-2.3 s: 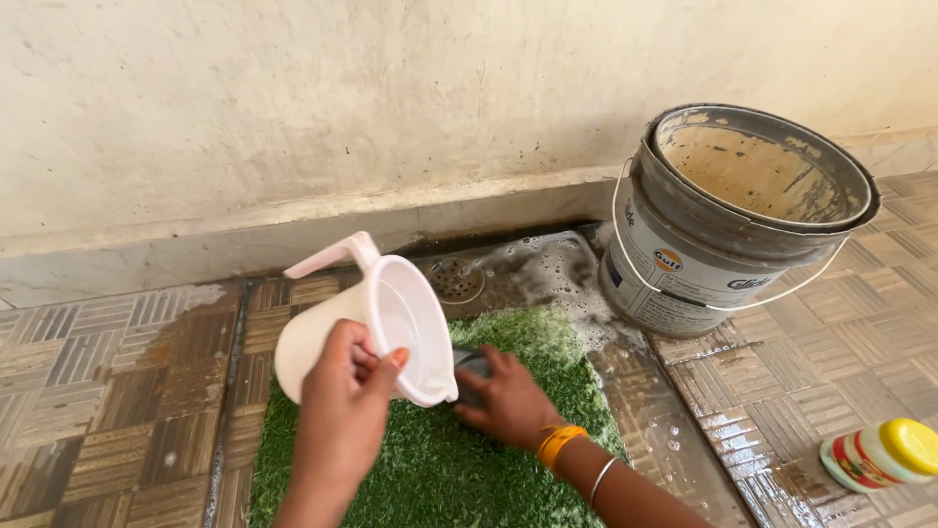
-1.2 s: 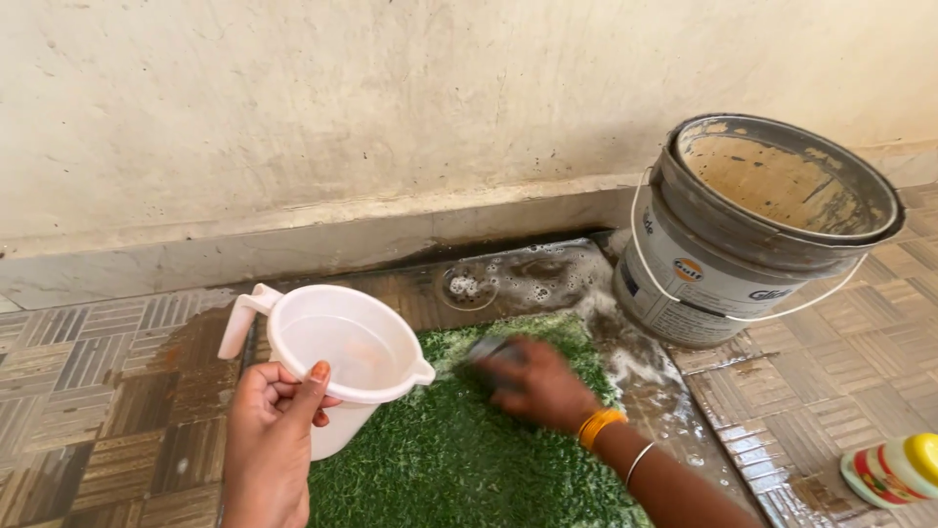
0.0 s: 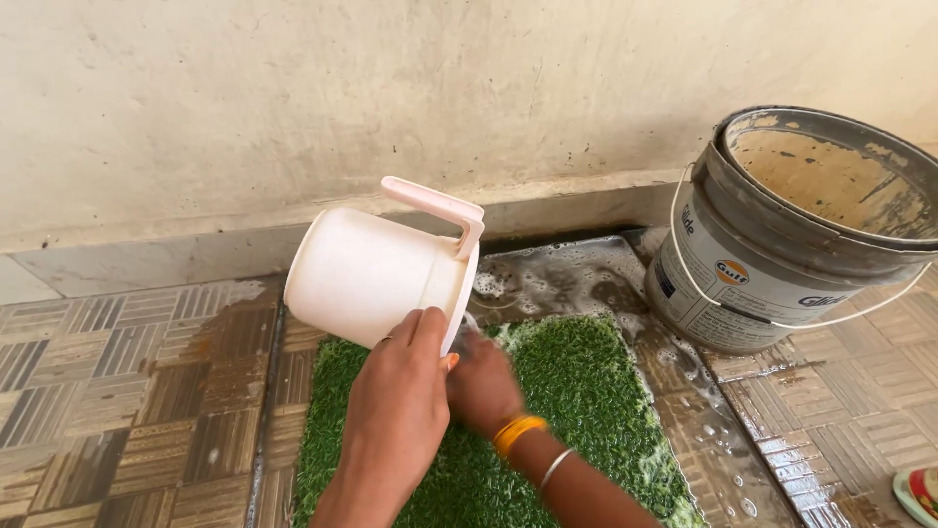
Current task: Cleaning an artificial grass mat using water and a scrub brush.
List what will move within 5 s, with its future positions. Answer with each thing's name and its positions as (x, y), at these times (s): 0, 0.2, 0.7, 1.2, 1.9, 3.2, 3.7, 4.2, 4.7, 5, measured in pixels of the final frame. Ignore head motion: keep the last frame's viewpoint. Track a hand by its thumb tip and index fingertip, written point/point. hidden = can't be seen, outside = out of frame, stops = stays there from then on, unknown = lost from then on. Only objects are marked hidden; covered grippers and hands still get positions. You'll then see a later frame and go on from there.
pale pink plastic mug: (384, 282) (362, 293) (366, 363) (352, 385) (329, 435) (221, 478) (188, 470) (179, 458) (204, 449) (247, 453)
dark oval scrub brush: (467, 331) (580, 308) (645, 335) (665, 356) (576, 410) (432, 400) (389, 378) (362, 354) (382, 365) (610, 327)
left hand: (445, 358)/(435, 343) (435, 349)/(426, 351) (356, 364)/(341, 374) (336, 397)/(324, 400) (320, 446)/(302, 453) (267, 495)/(240, 509) (237, 493)/(211, 503) (251, 479)/(227, 489) (279, 473)/(254, 483) (321, 477)/(298, 492)
right hand: (445, 378)/(444, 351) (543, 333)/(555, 291) (601, 353)/(613, 314) (642, 383)/(659, 344) (563, 447)/(548, 394) (417, 445)/(395, 398) (388, 419)/(371, 377) (368, 380)/(366, 343) (381, 400)/(370, 354) (572, 345)/(589, 308)

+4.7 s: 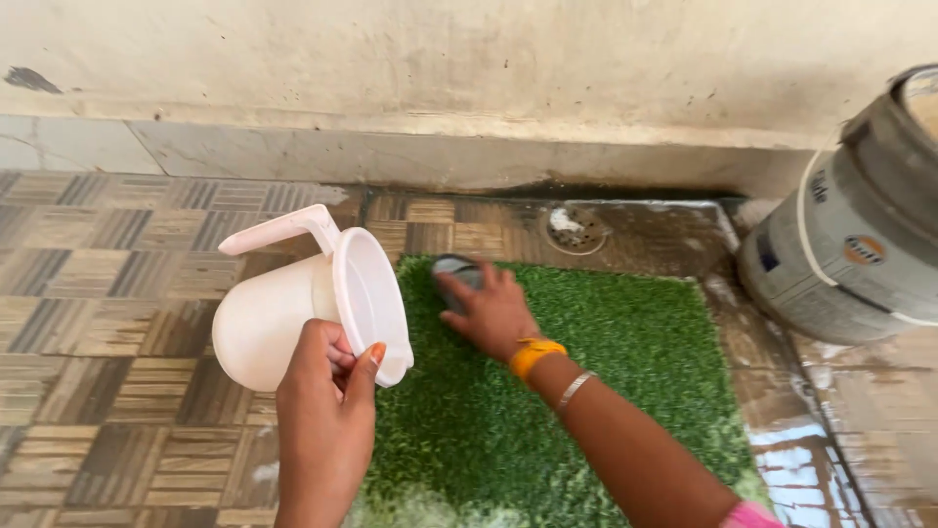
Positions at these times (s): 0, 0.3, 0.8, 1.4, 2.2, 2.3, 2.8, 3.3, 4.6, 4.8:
pale pink plastic mug: (315, 311) (355, 322) (444, 320) (516, 325) outside outside outside outside (910, 237) (918, 238)
dark oval scrub brush: (460, 280) (695, 284) (724, 331) (815, 395) (828, 404) stops
grey paint bucket: (853, 220) (853, 220) (853, 220) (853, 220) (853, 220) (853, 220) (863, 244) (880, 244) outside outside
left hand: (379, 348)/(356, 353) (419, 360)/(397, 368) (507, 367)/(490, 375) (571, 378)/(553, 383) (928, 124)/(895, 131) outside/(930, 74) outside outside/(916, 134) (927, 260)/(842, 187) outside/(860, 179)
right hand: (449, 315)/(444, 270) (647, 298)/(671, 264) (674, 346)/(684, 301) (771, 411)/(792, 366) outside outside outside outside (854, 256)/(844, 281) (877, 250)/(926, 261)

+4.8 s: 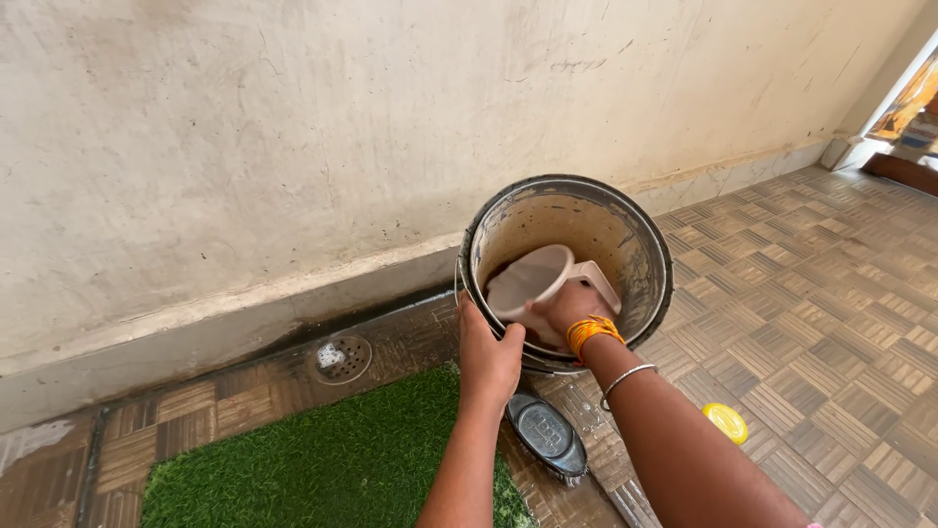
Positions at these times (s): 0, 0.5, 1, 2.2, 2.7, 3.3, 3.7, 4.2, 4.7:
pale pink plastic mug: (548, 289) (547, 294) (551, 268) (572, 179) (503, 191) (260, 506) outside outside outside
dark oval scrub brush: (547, 433) (547, 433) (547, 433) (547, 433) (547, 433) (547, 433) (547, 433) (534, 424) outside
grey paint bucket: (566, 276) (572, 276) (565, 266) (553, 281) (545, 285) stops
left hand: (513, 327)/(460, 287) (517, 328)/(467, 289) (522, 291)/(482, 257) (538, 253)/(497, 234) (344, 264)/(354, 302) (190, 486)/(173, 515) outside outside outside
right hand: (529, 306)/(562, 301) (547, 280)/(553, 299) (569, 258)/(570, 265) (616, 176)/(609, 180) (570, 184)/(566, 190) (326, 442)/(330, 451) (378, 475)/(391, 438) (504, 469)/(525, 398) outside

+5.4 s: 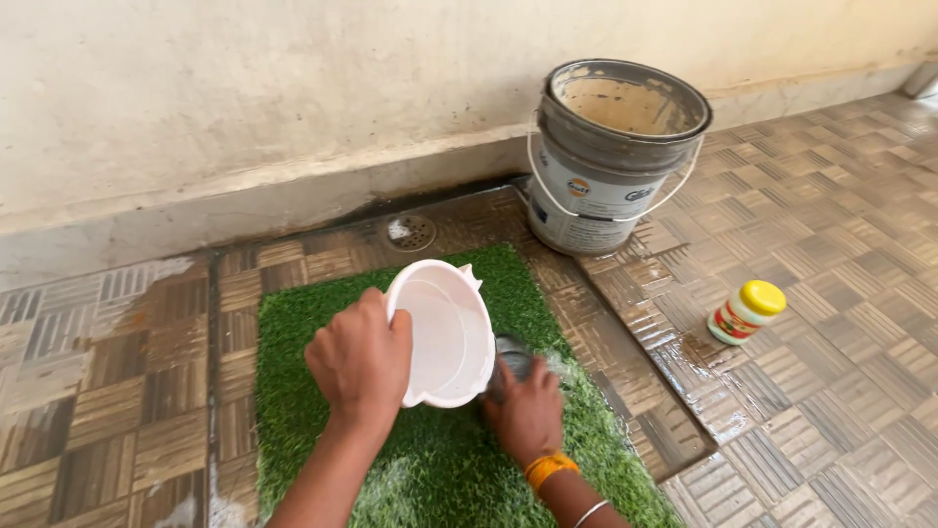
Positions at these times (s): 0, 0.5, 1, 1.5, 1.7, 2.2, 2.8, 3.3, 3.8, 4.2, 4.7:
pale pink plastic mug: (435, 334) (444, 321) (355, 331) (379, 316) (364, 301) (310, 299) (324, 285) (368, 232) (401, 225) (401, 234) (365, 270)
dark oval scrub brush: (510, 367) (499, 387) (452, 380) (416, 388) (515, 317) (437, 322) (400, 322) (468, 264) (481, 271) (431, 322) (442, 332)
left hand: (386, 311)/(380, 315) (385, 311)/(385, 331) (298, 321)/(292, 332) (324, 298)/(316, 300) (309, 289)/(301, 291) (254, 296)/(249, 309) (272, 272)/(265, 279) (325, 213)/(325, 224) (361, 201)/(358, 208) (358, 212)/(351, 222) (312, 246)/(306, 254)
right hand: (491, 399)/(501, 347) (492, 407)/(486, 367) (445, 412)/(441, 364) (411, 412)/(405, 379) (493, 339)/(494, 306) (434, 356)/(431, 312) (392, 356)/(388, 326) (454, 288)/(457, 253) (463, 294)/(474, 260) (418, 355)/(413, 312) (422, 363)/(445, 327)

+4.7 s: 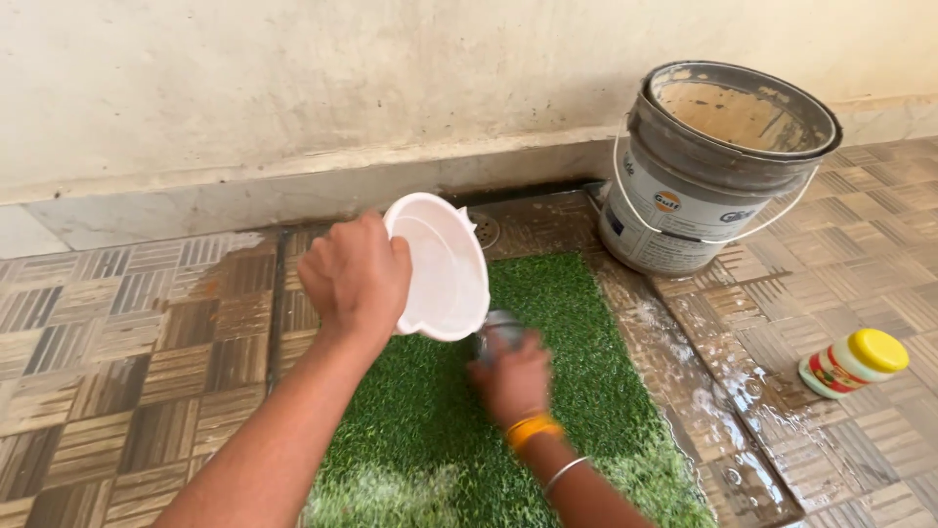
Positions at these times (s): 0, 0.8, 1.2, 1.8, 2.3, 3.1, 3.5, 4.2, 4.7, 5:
pale pink plastic mug: (434, 268) (274, 312) (247, 300) (233, 338) (226, 393) (247, 421) (267, 422) (276, 391) (305, 350) (268, 344)
dark oval scrub brush: (498, 340) (402, 308) (357, 298) (359, 351) (350, 419) (384, 448) (442, 427) (325, 481) (359, 434) (353, 434)
left hand: (384, 238)/(376, 245) (212, 291)/(200, 301) (188, 282)/(173, 296) (161, 330)/(151, 343) (133, 386)/(127, 401) (172, 410)/(151, 420) (194, 409)/(175, 417) (215, 372)/(199, 375) (244, 329)/(230, 324) (190, 361)/(190, 385)
right hand: (475, 369)/(502, 335) (373, 341)/(371, 297) (339, 335)/(343, 291) (346, 396)/(341, 349) (346, 465)/(344, 407) (371, 503)/(380, 441) (413, 473)/(425, 417) (313, 527)/(317, 456) (342, 472)/(345, 422) (353, 489)/(352, 414)

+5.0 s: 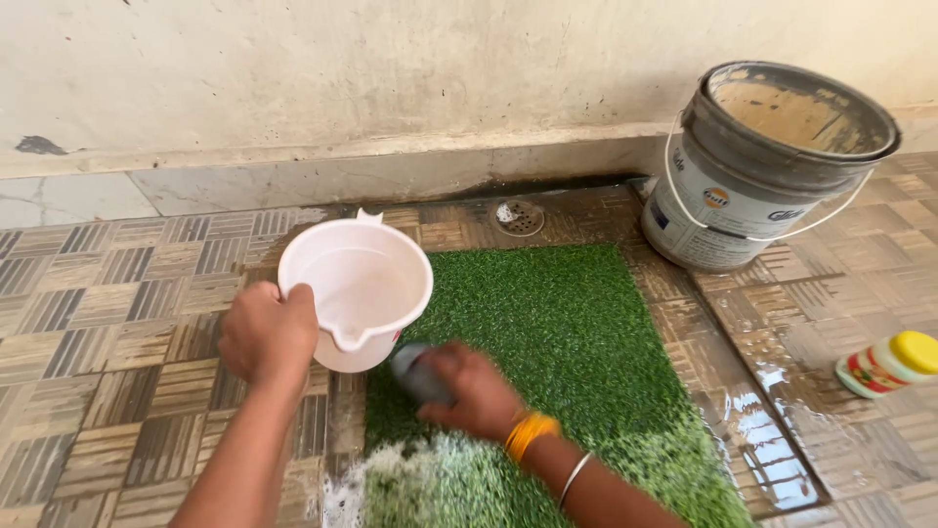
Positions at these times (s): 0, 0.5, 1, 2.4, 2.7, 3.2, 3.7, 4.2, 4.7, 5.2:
pale pink plastic mug: (355, 290) (325, 311) (390, 293) (813, 314) stops
dark oval scrub brush: (424, 374) (615, 341) (686, 347) (896, 444) stops
green artificial grass mat: (535, 403) (535, 403) (535, 403) (535, 403) (535, 403) (513, 403) (521, 400) (524, 373) (529, 363) (554, 375)
left hand: (299, 296)/(298, 316) (296, 335)/(294, 348) (355, 319)/(357, 330) (749, 330)/(724, 333) (461, 341)/(434, 332) (387, 361)/(360, 349) (389, 363)/(373, 345) (394, 330)/(383, 309) (400, 297)/(390, 277) (401, 369)/(386, 352)
right hand: (422, 420)/(421, 358) (596, 358)/(634, 307) (652, 369)/(696, 330) (710, 387)/(718, 383) (637, 367)/(668, 344) (626, 346)/(671, 328) (644, 342)/(665, 322) (635, 296)/(651, 276) (642, 261)/(654, 242) (672, 256)/(689, 236)

